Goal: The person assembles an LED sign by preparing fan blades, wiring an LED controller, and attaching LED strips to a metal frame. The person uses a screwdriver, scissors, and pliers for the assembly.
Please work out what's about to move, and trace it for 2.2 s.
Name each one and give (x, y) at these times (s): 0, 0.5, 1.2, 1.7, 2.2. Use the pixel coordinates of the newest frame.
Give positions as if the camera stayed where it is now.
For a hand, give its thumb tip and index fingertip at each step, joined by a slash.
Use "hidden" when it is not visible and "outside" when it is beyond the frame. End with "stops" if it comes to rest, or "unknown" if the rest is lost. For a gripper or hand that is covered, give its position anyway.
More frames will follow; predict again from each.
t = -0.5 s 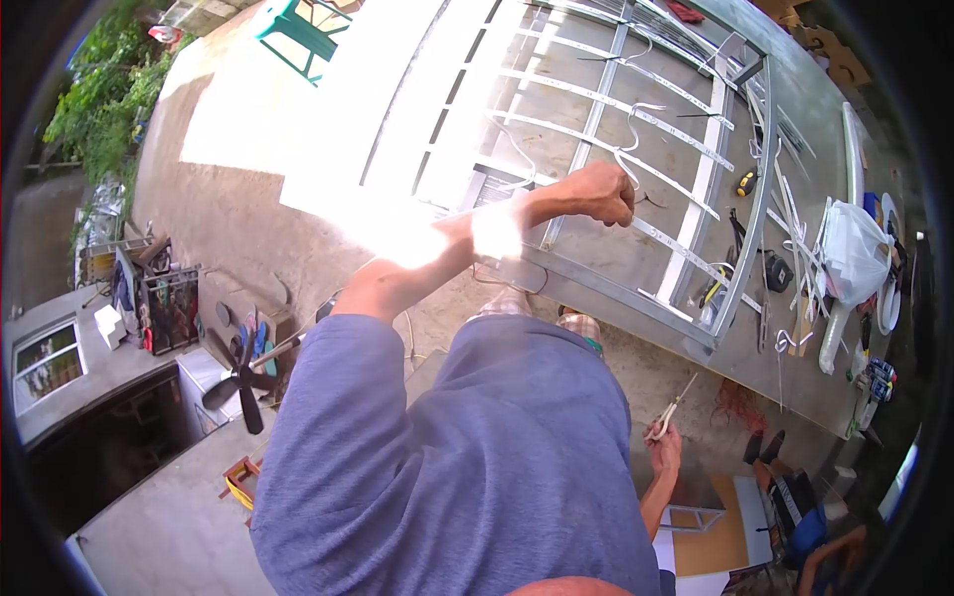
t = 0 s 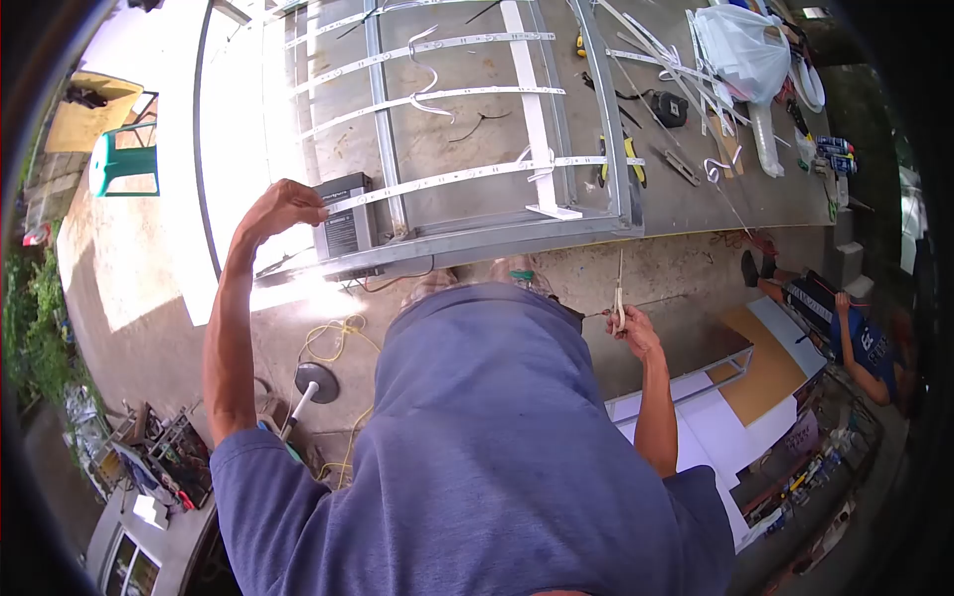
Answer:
white LED strip: (465, 174) (485, 170) (479, 171) (465, 184) (428, 187)
cream-handled scissors: (619, 298) (657, 226) (651, 208) (645, 194) (653, 190)
left hand: (324, 216)/(322, 211) (319, 205)/(326, 195) (320, 211)/(326, 202) (303, 221)/(310, 209) (282, 222)/(290, 193)
right hand: (612, 317)/(612, 313) (645, 228)/(651, 228) (639, 151)/(636, 149) (676, 169)/(670, 161) (612, 164)/(605, 159)

